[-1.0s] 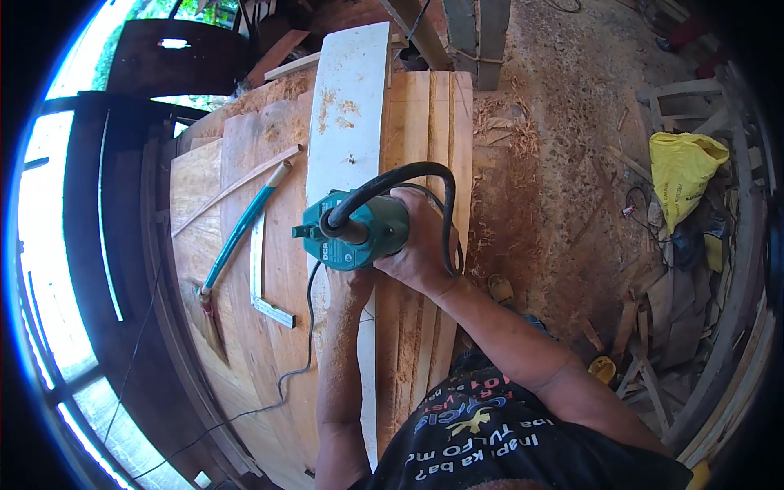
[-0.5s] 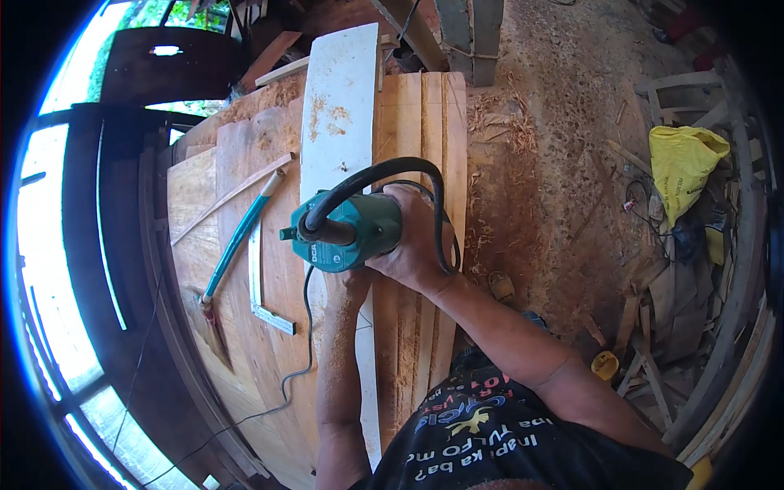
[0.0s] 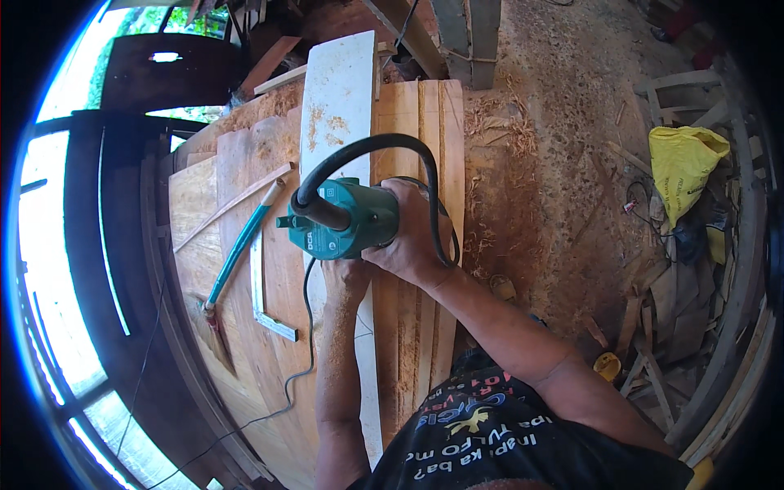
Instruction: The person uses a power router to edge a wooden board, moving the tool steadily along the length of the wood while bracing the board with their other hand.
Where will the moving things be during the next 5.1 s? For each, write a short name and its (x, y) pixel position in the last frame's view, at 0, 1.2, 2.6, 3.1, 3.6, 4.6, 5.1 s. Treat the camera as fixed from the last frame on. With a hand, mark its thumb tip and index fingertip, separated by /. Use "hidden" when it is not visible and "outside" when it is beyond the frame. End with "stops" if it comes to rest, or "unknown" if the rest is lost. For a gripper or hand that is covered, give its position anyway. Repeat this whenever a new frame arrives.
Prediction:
teal power router with black cord: (345, 218) (385, 126) (403, 63) (405, 52) (400, 41) (403, 32) (405, 26)
left hand: (366, 248)/(363, 229) (389, 190)/(386, 177) (398, 139)/(399, 127) (401, 130)/(401, 116) (397, 118)/(398, 107) (397, 109)/(395, 98) (397, 104)/(395, 93)
right hand: (359, 236)/(377, 183) (365, 171)/(397, 130) (375, 106)/(398, 67) (377, 93)/(399, 58) (378, 80)/(394, 51) (377, 75)/(405, 37) (379, 69)/(403, 34)

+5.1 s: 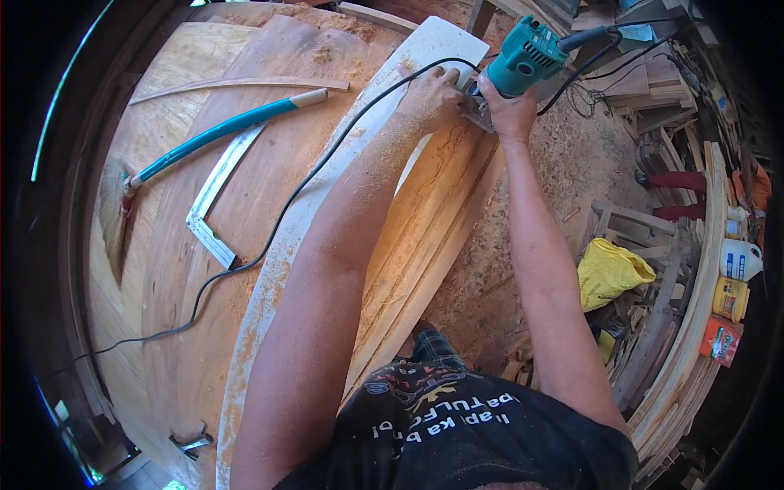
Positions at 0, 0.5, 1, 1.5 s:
teal power router with black cord: (518, 66) (518, 63) (520, 59) (541, 66)
left hand: (458, 107)/(460, 98) (458, 104)/(460, 94) (464, 102)/(462, 92) (445, 85)/(458, 66)
right hand: (477, 75)/(507, 67) (477, 73)/(510, 67) (480, 68)/(509, 62) (511, 69)/(522, 62)

